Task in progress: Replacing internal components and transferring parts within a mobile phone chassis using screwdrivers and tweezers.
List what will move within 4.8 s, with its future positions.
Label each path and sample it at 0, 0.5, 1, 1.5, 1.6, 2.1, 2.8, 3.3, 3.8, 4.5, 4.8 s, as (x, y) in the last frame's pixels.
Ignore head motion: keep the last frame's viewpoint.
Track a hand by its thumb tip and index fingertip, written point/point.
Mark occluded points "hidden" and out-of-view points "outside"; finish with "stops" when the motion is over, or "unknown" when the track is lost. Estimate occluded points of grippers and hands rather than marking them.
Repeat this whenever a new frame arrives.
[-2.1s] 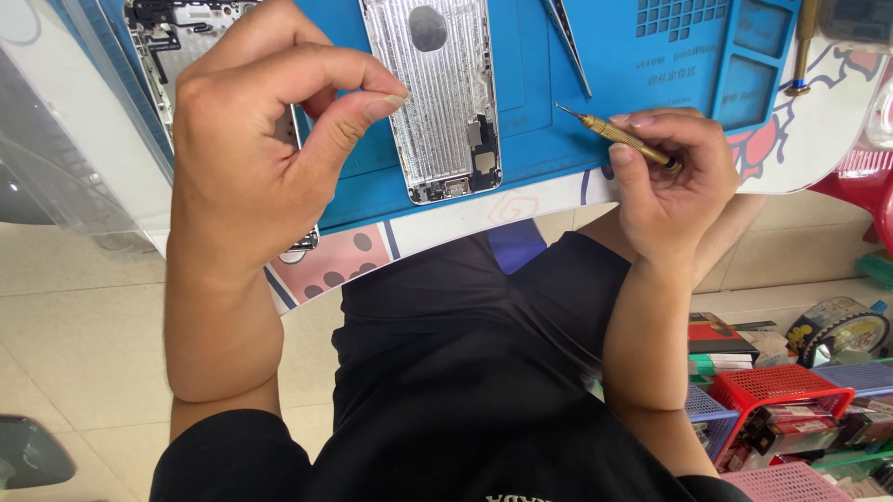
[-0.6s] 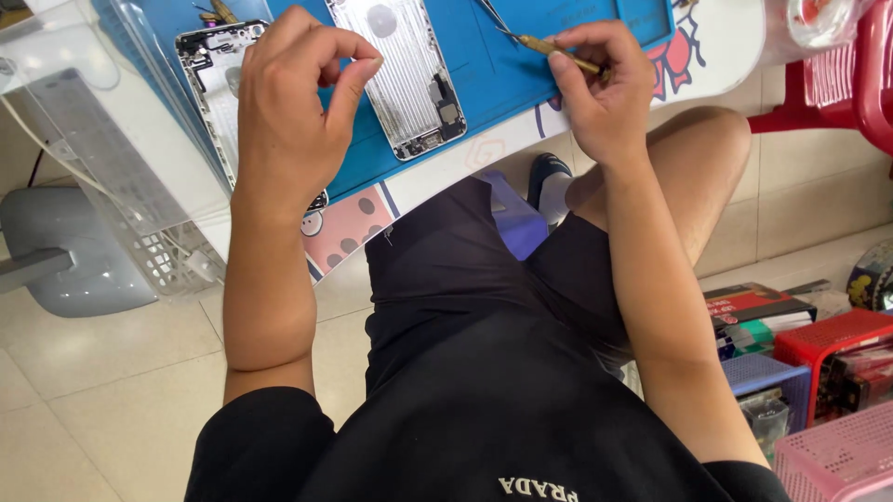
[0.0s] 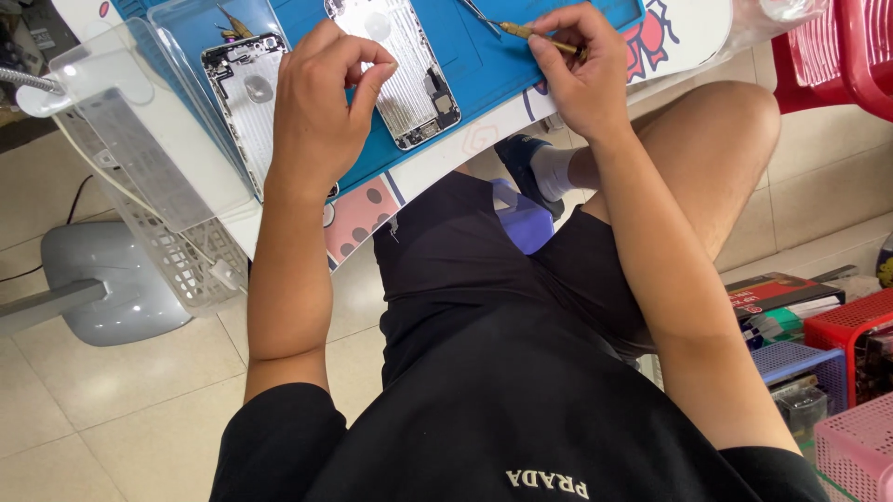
brass precision screwdriver: (530, 35) (526, 27) (560, 42) (562, 51) (566, 51) (550, 52) (528, 55) (517, 70) (487, 132) (516, 183) (505, 164)
tiny metal phone part: (396, 64) (397, 60) hidden hidden hidden hidden hidden hidden (431, 162) (481, 216) (475, 204)
left hand: (389, 65)/(381, 67) (390, 60)/(384, 63) (378, 53)/(374, 52) (376, 44)/(369, 46) (378, 44)/(368, 46) (376, 52)/(367, 51) (359, 51)/(353, 58) (335, 53)/(320, 70) (430, 170)/(424, 165) (476, 221)/(470, 212) (471, 208)/(462, 198)
right hand: (535, 39)/(541, 29) (532, 31)/(539, 22) (531, 31)/(543, 40) (530, 37)/(541, 45) (533, 38)/(543, 50) (529, 40)/(543, 57) (530, 60)/(542, 49) (522, 75)/(532, 61) (486, 152)/(470, 136) (493, 215)/(488, 214) (485, 203)/(479, 201)

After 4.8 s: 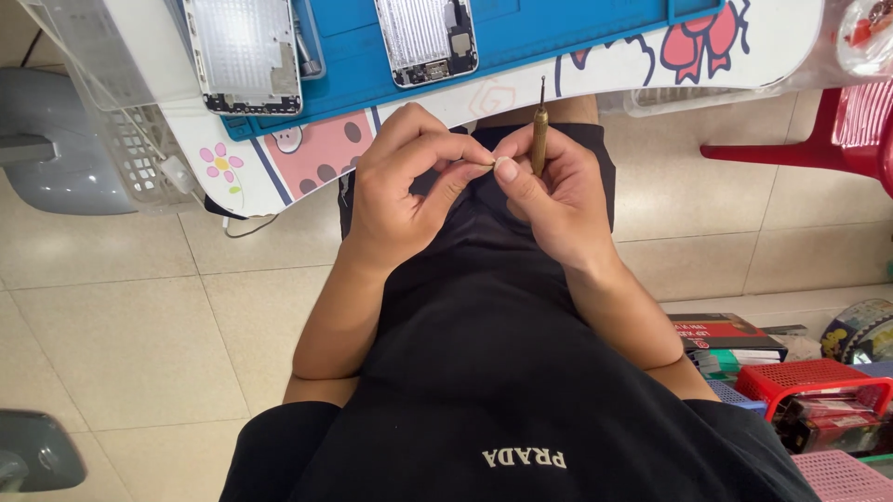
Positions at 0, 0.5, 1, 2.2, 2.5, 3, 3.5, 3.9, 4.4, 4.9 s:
brass precision screwdriver: (540, 128) (530, 104) (552, 80) (522, 25) (536, 43) (534, 62) (531, 48) (528, 43) (528, 40) (533, 56)
tiny metal phone part: (493, 165) (489, 146) (505, 115) (474, 62) (483, 73) (481, 83) (478, 70) (480, 66) (481, 63) (482, 75)
left hand: (488, 167)/(481, 153) (490, 144)/(474, 125) (487, 126)/(494, 95) (467, 61)/(464, 31) (476, 75)/(474, 50) (477, 88)/(475, 63) (477, 79)/(477, 48) (469, 66)/(475, 38) (473, 62)/(476, 28) (477, 76)/(476, 44)
right hand: (504, 166)/(497, 162) (502, 147)/(495, 148) (515, 120)/(507, 129) (492, 57)/(476, 64) (500, 71)/(485, 79) (497, 83)/(483, 86) (494, 76)/(480, 81) (489, 80)/(481, 77) (492, 80)/(484, 81) (497, 85)/(485, 86)

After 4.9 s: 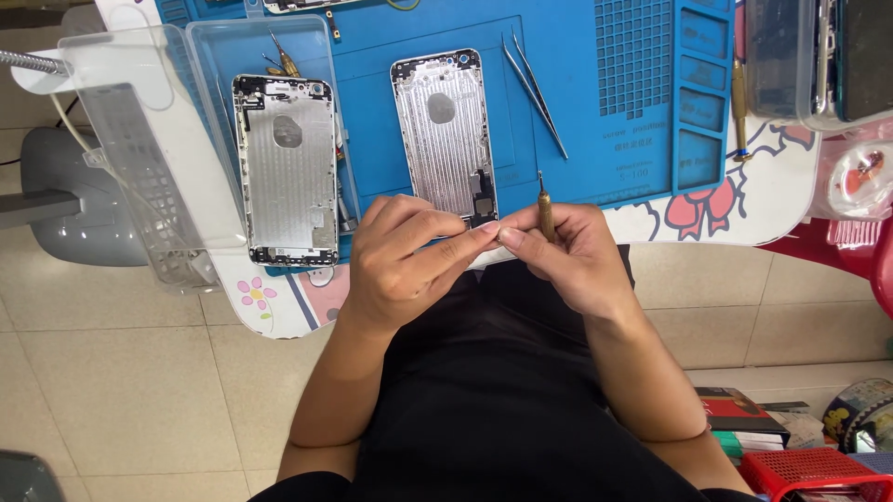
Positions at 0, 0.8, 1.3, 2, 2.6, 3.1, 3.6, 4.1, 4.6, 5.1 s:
brass precision screwdriver: (544, 211) (543, 206) (541, 208) (545, 228) (542, 231) (538, 224) (563, 193) (573, 196) (569, 201) (569, 204)
tiny metal phone part: (498, 234) (500, 236) (496, 235) (492, 254) (502, 263) (503, 259) (471, 221) (474, 160) (478, 152) (474, 143)
left hand: (494, 244)/(496, 229) (491, 244)/(494, 234) (482, 237)/(490, 230) (485, 253)/(479, 245) (491, 271)/(488, 265) (492, 264)/(487, 260) (463, 222)/(456, 218) (462, 164)/(465, 157) (465, 151)/(464, 150) (459, 147)/(458, 143)
right hand: (511, 234)/(499, 231) (508, 235)/(500, 233) (518, 224)/(497, 230) (525, 253)/(500, 242) (520, 260)/(499, 254) (521, 249)/(501, 252) (544, 212)/(516, 215) (546, 207)/(528, 209) (541, 213)/(524, 213) (540, 216)/(526, 216)

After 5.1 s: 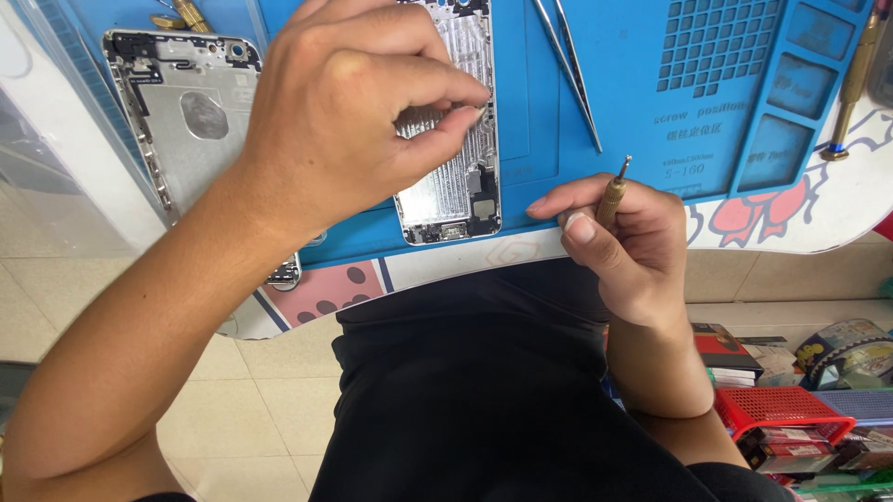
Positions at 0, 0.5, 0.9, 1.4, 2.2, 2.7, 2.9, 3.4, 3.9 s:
brass precision screwdriver: (611, 202) (608, 203) (610, 205) (639, 163) (641, 144) (634, 141) stops
tiny metal phone part: (484, 107) (485, 129) (492, 114) (501, 106) (492, 115) stops
left hand: (462, 113)/(460, 108) (464, 128)/(462, 127) (478, 121)/(472, 115) (489, 180)/(491, 105) (496, 185)/(485, 114) (493, 185)/(488, 115) (490, 184)/(481, 117) (484, 177)/(493, 117) (475, 164)/(477, 112)
right hand: (569, 217)/(547, 207) (569, 225)/(546, 211) (572, 225)/(549, 213) (637, 191)/(628, 159) (608, 174)/(636, 128) (598, 174)/(632, 130) stops

